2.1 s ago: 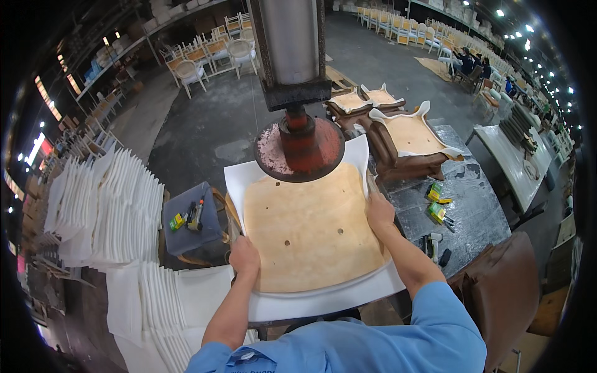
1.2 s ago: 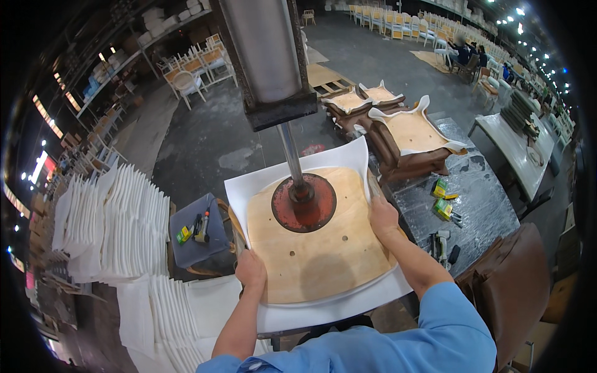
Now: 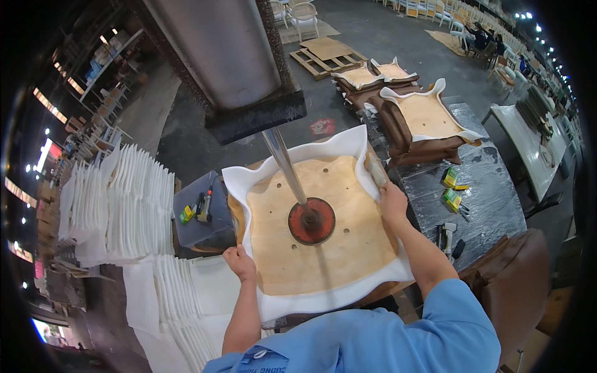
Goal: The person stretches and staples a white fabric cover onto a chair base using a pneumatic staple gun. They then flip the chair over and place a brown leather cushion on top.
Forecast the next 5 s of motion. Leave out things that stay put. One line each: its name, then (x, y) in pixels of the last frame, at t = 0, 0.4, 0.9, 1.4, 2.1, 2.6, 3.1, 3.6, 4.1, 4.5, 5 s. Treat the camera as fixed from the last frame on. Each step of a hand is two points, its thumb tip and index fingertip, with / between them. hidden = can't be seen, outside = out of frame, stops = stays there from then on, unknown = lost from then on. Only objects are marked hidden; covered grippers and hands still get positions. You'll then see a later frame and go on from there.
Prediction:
left hand: (239, 243)/(239, 248) (285, 249)/(278, 242) (310, 260)/(300, 241) (272, 272)/(262, 267) (265, 278)/(258, 276) (275, 291)/(258, 285) (263, 290)/(256, 285) (371, 221)/(369, 213) (378, 187)/(383, 186) (366, 194)/(366, 196) (361, 192)/(362, 196)
right hand: (380, 191)/(381, 189) (367, 211)/(364, 199) (357, 231)/(353, 210) (325, 248)/(319, 241) (264, 264)/(269, 268) (263, 264)/(270, 269) (270, 270)/(272, 274) (382, 206)/(379, 199) (377, 205)/(378, 199) (375, 209)/(374, 202) (378, 204)/(381, 199)

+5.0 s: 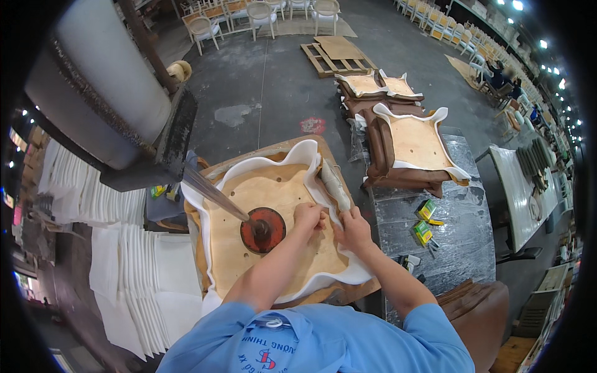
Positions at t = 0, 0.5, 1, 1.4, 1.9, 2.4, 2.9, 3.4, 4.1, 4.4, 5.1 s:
left hand: (322, 206)/(323, 210) (336, 193)/(332, 192) (353, 196)/(353, 194) (295, 279)/(294, 277) (247, 290)/(239, 273) (244, 262)/(240, 259) (245, 197)/(244, 189) (234, 178)/(235, 175) (243, 215)/(242, 203) (257, 269)/(247, 248) (262, 311)/(256, 301)
right hand: (337, 223)/(341, 218) (343, 214)/(351, 208) (345, 201)/(349, 196) (344, 238)/(341, 221) (319, 267)/(323, 267) (310, 248)/(314, 247) (278, 188)/(273, 185) (276, 163)/(275, 160) (295, 188)/(288, 176) (315, 247)/(319, 224) (307, 301)/(303, 292)

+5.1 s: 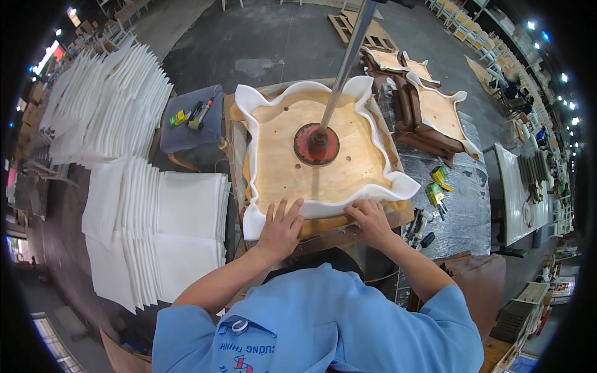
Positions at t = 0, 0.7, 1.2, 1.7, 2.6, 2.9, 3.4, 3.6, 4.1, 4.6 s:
gray pneumatic staple gun: (418, 225) (418, 225) (418, 225) (418, 225) (418, 234) (425, 236) (391, 213) (389, 216) (382, 226) (387, 202)
left hand: (300, 234)/(298, 220) (258, 221)/(258, 215) (254, 212)/(251, 205) (346, 210)/(346, 204) (346, 214)/(342, 208) (358, 201)/(354, 195) (367, 191)/(362, 187) (367, 195)/(362, 192) (363, 202)/(358, 198) (363, 200)/(357, 198)
right hand: (349, 225)/(349, 212) (371, 210)/(370, 204) (370, 216)/(369, 209) (411, 199)/(412, 192) (414, 231)/(423, 225) (418, 234)/(423, 230) (382, 219)/(384, 208) (381, 223)/(383, 210) (373, 232)/(379, 217) (378, 209)/(380, 206)

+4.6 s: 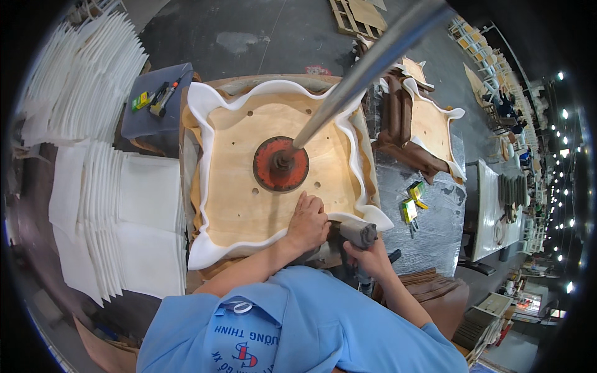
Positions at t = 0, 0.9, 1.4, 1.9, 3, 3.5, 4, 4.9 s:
gray pneumatic staple gun: (355, 235) (350, 232) (351, 229) (354, 239) (353, 240) (320, 245) (317, 246) (368, 239)
left hand: (329, 225)/(323, 222) (328, 227)/(324, 223) (330, 226)/(326, 223) (306, 249)/(303, 240) (291, 234)/(284, 233) (295, 235)/(290, 235) (296, 237)/(291, 237) (335, 221)/(326, 212)
right hand: (344, 243)/(347, 237) (337, 239)/(343, 234) (338, 238)/(343, 231) (340, 246)/(346, 237) (338, 250)/(343, 242) (305, 256)/(312, 250) (301, 256)/(311, 246) (352, 244)/(356, 238)

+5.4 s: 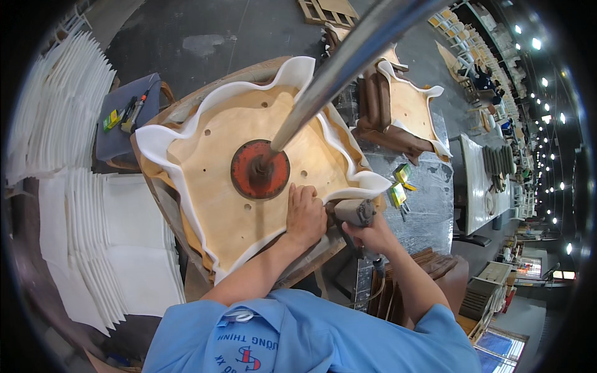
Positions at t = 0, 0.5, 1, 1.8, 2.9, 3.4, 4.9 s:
gray pneumatic staple gun: (353, 214) (347, 206) (352, 208) (346, 208) (342, 212) (342, 221) (338, 224)
left hand: (324, 209)/(319, 204) (324, 206)/(321, 202) (322, 212)/(316, 204) (319, 216)/(313, 213) (316, 221)/(310, 218) (316, 217)/(312, 215) (310, 223)/(303, 218)
right hand: (342, 225)/(344, 217) (339, 220)/(340, 209) (341, 220)/(343, 210) (336, 221)/(338, 211) (332, 225)/(335, 214) (332, 235)/(334, 222) (327, 237)/(329, 226)

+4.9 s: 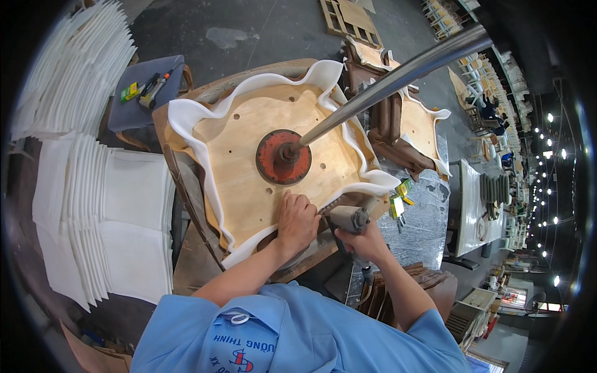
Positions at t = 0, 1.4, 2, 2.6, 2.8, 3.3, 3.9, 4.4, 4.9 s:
gray pneumatic staple gun: (347, 221) (341, 222) (339, 221) (337, 225) (335, 224) (332, 219) (350, 224) (353, 274) (342, 265)
square wooden turntable jig with padded rim: (275, 170) (274, 171) (274, 171) (274, 171) (274, 171) (275, 176) (274, 179) (284, 173) (288, 176)
left hand: (320, 218)/(315, 213) (312, 215)/(310, 213) (309, 214)/(310, 212) (310, 215)/(307, 216) (309, 212)/(306, 211) (235, 234)/(236, 228) (234, 244)/(235, 228) (263, 235)/(253, 228) (299, 245)/(296, 235)
right hand: (336, 232)/(338, 222) (328, 234)/(331, 223) (326, 231)/(329, 221) (326, 237)/(328, 228) (323, 234)/(326, 225) (321, 230)/(326, 226) (338, 228)/(354, 207) (338, 274)/(356, 258) (330, 265)/(344, 250)

